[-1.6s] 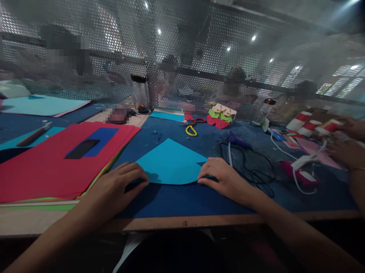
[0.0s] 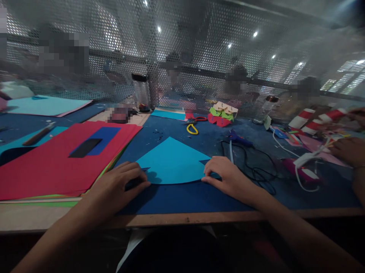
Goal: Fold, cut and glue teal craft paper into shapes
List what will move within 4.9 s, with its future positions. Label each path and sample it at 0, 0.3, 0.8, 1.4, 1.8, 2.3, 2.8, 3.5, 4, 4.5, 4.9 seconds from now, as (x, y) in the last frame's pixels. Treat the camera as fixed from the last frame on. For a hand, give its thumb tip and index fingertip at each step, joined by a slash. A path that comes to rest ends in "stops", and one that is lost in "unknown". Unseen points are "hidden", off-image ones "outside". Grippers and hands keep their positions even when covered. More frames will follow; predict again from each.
left hand: (150, 183)/(145, 184) (158, 184)/(156, 185) (170, 183)/(167, 186) (171, 179)/(166, 183) (172, 179)/(166, 182) (179, 180)/(177, 183) stops
right hand: (203, 180)/(207, 179) (202, 180)/(207, 179) (202, 180)/(207, 179) (202, 180)/(207, 179) (202, 180)/(208, 179) (201, 180)/(207, 179) (196, 183)/(200, 180) (187, 181)/(189, 180) (190, 182)/(193, 180) (199, 180)/(203, 180) (207, 178)/(209, 179)

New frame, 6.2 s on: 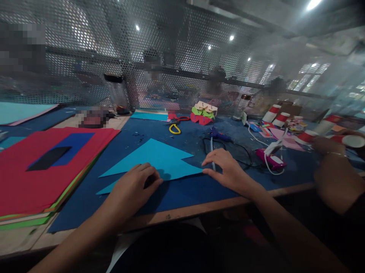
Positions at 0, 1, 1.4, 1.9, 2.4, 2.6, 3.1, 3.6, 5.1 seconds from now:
left hand: (162, 178)/(158, 182) (153, 181)/(154, 183) (143, 182)/(141, 186) (126, 184)/(122, 188) (124, 186)/(120, 188) (148, 184)/(147, 186) (153, 178)/(151, 183) (152, 179)/(150, 183) (155, 188)/(161, 186)
right hand: (203, 171)/(202, 167) (165, 182)/(169, 180) (165, 182)/(169, 180) (165, 182)/(170, 181) (165, 182)/(170, 180) (165, 182)/(169, 180) (164, 180)/(169, 179) (164, 179)/(170, 178) (168, 179)/(173, 178)

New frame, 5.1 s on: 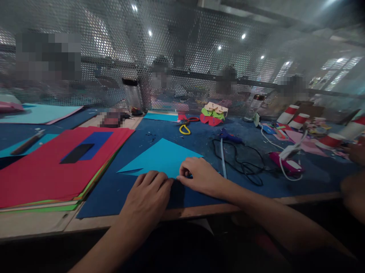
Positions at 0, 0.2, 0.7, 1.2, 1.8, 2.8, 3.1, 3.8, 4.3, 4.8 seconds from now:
left hand: (167, 186)/(172, 184) (174, 189)/(175, 184) (177, 192)/(177, 181) (180, 193)/(182, 180) (182, 192)/(182, 181) (183, 192)/(187, 180) (183, 193)/(187, 180) (183, 192)/(186, 182) (174, 187)/(180, 179) (163, 178)/(162, 182)
right hand: (178, 178)/(183, 177) (179, 178)/(185, 178) (189, 176)/(194, 177) (198, 175)/(203, 176) (206, 174)/(210, 176) (214, 173)/(217, 175) (219, 172)/(218, 173) (190, 175)/(188, 176) (189, 176)/(189, 176) (187, 177)/(186, 178)

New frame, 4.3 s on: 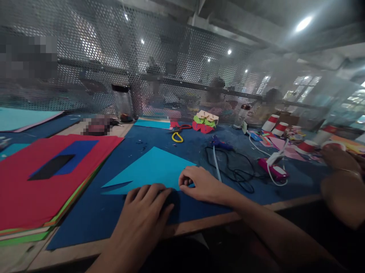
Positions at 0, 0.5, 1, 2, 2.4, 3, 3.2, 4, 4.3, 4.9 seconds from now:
left hand: (167, 201)/(173, 192) (155, 191)/(154, 196) (148, 192)/(147, 195) (128, 192)/(118, 199) (123, 193)/(113, 200) (113, 195)/(108, 199) (111, 197)/(106, 201) (144, 191)/(138, 197) stops
right hand: (183, 187)/(182, 187) (181, 189)/(180, 189) (159, 193)/(164, 191) (160, 191)/(165, 192) (160, 191)/(165, 191) (160, 192)/(165, 192) (160, 192)/(165, 191) (160, 192)/(165, 191) (160, 191)/(165, 191) (154, 192)/(164, 190)

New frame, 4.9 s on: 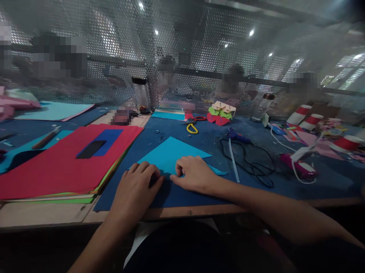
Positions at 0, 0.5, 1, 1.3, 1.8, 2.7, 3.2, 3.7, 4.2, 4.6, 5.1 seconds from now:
left hand: (162, 176)/(158, 179) (162, 176)/(157, 179) (154, 176)/(150, 179) (150, 176)/(146, 179) (143, 177)/(140, 179) (168, 190)/(175, 180) (170, 190)/(177, 179) (171, 192)/(176, 180) stops
right hand: (171, 177)/(180, 176) (174, 177)/(180, 176) (175, 177)/(181, 176) (175, 177)/(181, 177) (175, 177)/(181, 177) (175, 178)/(179, 176) (182, 178)/(184, 176) (196, 177)/(196, 176) (207, 175)/(207, 175) (214, 175)/(213, 175) (220, 175)/(219, 175)

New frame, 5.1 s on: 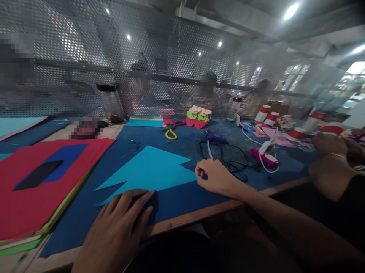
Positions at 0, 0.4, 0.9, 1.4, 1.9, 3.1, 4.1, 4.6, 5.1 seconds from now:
left hand: (150, 209)/(155, 192) (150, 211)/(154, 192) (147, 205)/(152, 192) (148, 214)/(152, 194) (143, 189)/(151, 186) (148, 189)/(147, 190) stops
right hand: (201, 178)/(199, 178) (205, 176)/(203, 177) (193, 182)/(189, 183) (186, 184)/(185, 184) (172, 190)/(169, 182) (171, 184)/(173, 183) stops

